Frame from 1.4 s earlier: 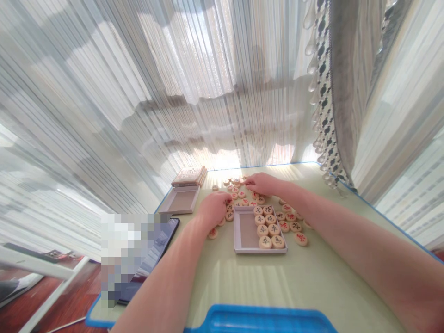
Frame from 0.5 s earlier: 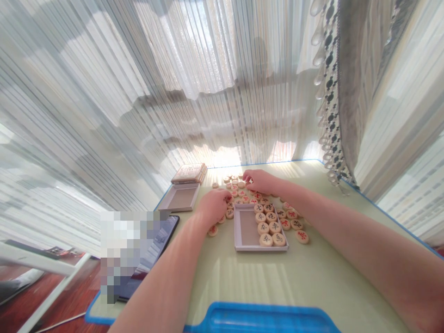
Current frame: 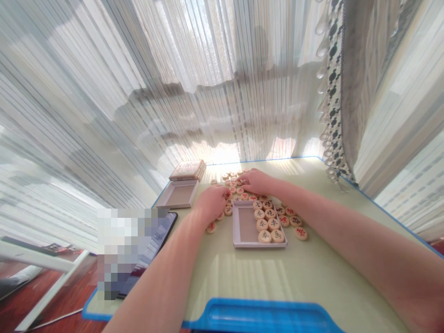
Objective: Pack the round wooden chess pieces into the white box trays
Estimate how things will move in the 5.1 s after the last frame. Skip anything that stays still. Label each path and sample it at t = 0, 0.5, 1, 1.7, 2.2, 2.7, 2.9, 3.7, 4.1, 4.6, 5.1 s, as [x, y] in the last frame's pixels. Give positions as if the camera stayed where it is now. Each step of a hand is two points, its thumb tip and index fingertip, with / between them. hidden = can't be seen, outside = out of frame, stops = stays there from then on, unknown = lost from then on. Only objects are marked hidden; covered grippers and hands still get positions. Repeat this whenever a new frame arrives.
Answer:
left hand: [222, 196]/[230, 195] [220, 196]/[229, 191] [198, 188]/[208, 181] [206, 193]/[216, 187] [206, 191]/[216, 187] [206, 190]/[217, 187] [208, 190]/[218, 187] [209, 191]/[218, 188] [208, 190]/[218, 187] [208, 189]/[217, 187] [224, 191]/[230, 190]
right hand: [243, 185]/[238, 181] [247, 177]/[242, 175] [239, 182]/[238, 180] [233, 187]/[233, 188] [240, 183]/[234, 184] [238, 175]/[239, 178] [239, 176]/[239, 181] [228, 180]/[224, 179] [235, 178]/[232, 179] [239, 178]/[235, 182] [298, 191]/[294, 189]

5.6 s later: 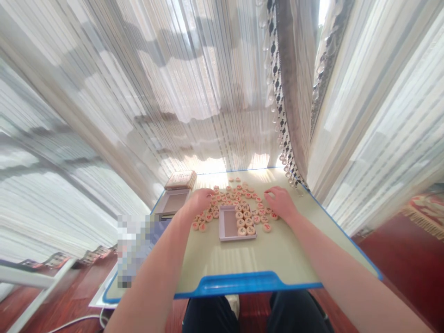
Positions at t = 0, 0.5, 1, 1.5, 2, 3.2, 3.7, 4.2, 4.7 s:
left hand: [208, 196]/[215, 194] [200, 199]/[209, 194] [208, 204]/[208, 203] [209, 213]/[207, 206] [200, 201]/[208, 199] [213, 195]/[216, 194] [216, 195]/[218, 192] [216, 198]/[216, 199] [215, 193]/[217, 191]
right hand: [267, 193]/[265, 193] [265, 194]/[263, 193] [265, 197]/[263, 195] [265, 207]/[263, 203] [266, 206]/[261, 203] [257, 203]/[253, 205] stops

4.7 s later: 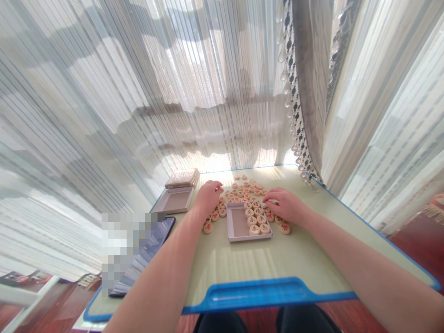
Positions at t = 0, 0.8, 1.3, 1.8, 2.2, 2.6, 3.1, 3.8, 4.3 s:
round wooden chess piece with red character: hidden [226, 194] [252, 197] [257, 201] [265, 190] [245, 212] [237, 215] stops
left hand: [220, 190]/[223, 187] [227, 194]/[229, 193] [253, 198]/[252, 193] [234, 197]/[241, 194] [232, 201]/[228, 208] [231, 204]/[228, 211] [233, 207]/[227, 213] stops
right hand: [268, 201]/[263, 204] [269, 201]/[265, 204] [256, 207]/[251, 196] [259, 206]/[259, 199] [266, 195]/[266, 188] [248, 216]/[245, 210] [241, 216]/[241, 215] [239, 215]/[241, 214] [237, 212]/[237, 214]

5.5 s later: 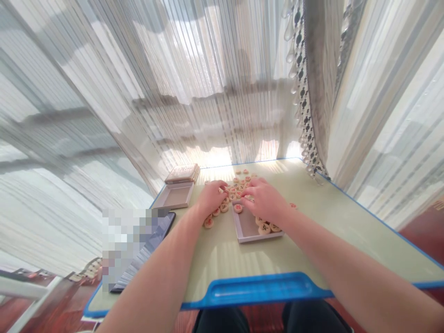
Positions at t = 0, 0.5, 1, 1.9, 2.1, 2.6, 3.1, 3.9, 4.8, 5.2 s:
round wooden chess piece with red character: [226, 189] [235, 193] [238, 196] [237, 195] [238, 194] [240, 200] [239, 214] stops
left hand: [226, 193]/[227, 188] [236, 196]/[236, 183] [238, 198]/[236, 196] [236, 196]/[240, 193] [236, 195]/[239, 190] [235, 194]/[234, 190] [236, 201]/[230, 206] [215, 188]/[215, 192] [213, 193]/[218, 190] [221, 190]/[222, 190]
right hand: [241, 198]/[242, 199] [237, 198]/[232, 192] [238, 201]/[239, 198] [240, 200]/[240, 193] [240, 202]/[238, 191] [241, 206]/[240, 198] [241, 219]/[240, 212] [240, 214]/[242, 210] [243, 208]/[242, 209] [245, 203]/[246, 207]

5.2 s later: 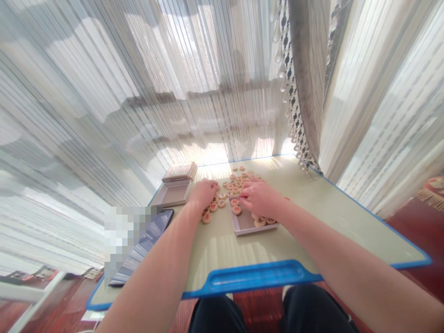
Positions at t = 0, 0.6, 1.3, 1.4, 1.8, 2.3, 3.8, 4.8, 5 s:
round wooden chess piece with red character: [216, 188] [227, 178] [238, 185] [239, 184] [240, 185] [235, 200] stops
left hand: [218, 187]/[219, 187] [229, 179]/[226, 174] [240, 187]/[237, 181] [240, 186]/[237, 180] [240, 186]/[239, 182] [224, 194]/[229, 189] [202, 180]/[209, 179] [210, 203]/[201, 204] [209, 205]/[200, 207]
right hand: [241, 198]/[242, 202] [267, 162]/[258, 160] [241, 190]/[237, 182] [242, 191]/[237, 180] [241, 190]/[237, 183] [237, 200]/[238, 194] [235, 201]/[235, 202] [238, 195]/[237, 193] [249, 180]/[245, 175]

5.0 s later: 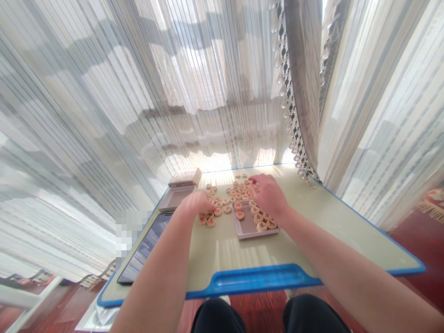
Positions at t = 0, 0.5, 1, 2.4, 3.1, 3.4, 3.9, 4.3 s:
round wooden chess piece with red character: hidden [215, 200] [223, 192] [232, 194] [238, 199] [239, 202] [239, 213] [239, 213]
left hand: [214, 209]/[206, 210] [215, 200]/[210, 202] [225, 192]/[220, 193] [235, 195]/[235, 193] [240, 200]/[238, 197] [232, 193]/[232, 193] [226, 193]/[228, 195] [227, 193]/[227, 195]
right hand: [252, 186]/[248, 181] [255, 184]/[251, 179] [241, 215]/[244, 216] [255, 181]/[254, 185] [241, 203]/[236, 198] [240, 206]/[239, 200] [238, 215]/[238, 210] [239, 215]/[239, 211]

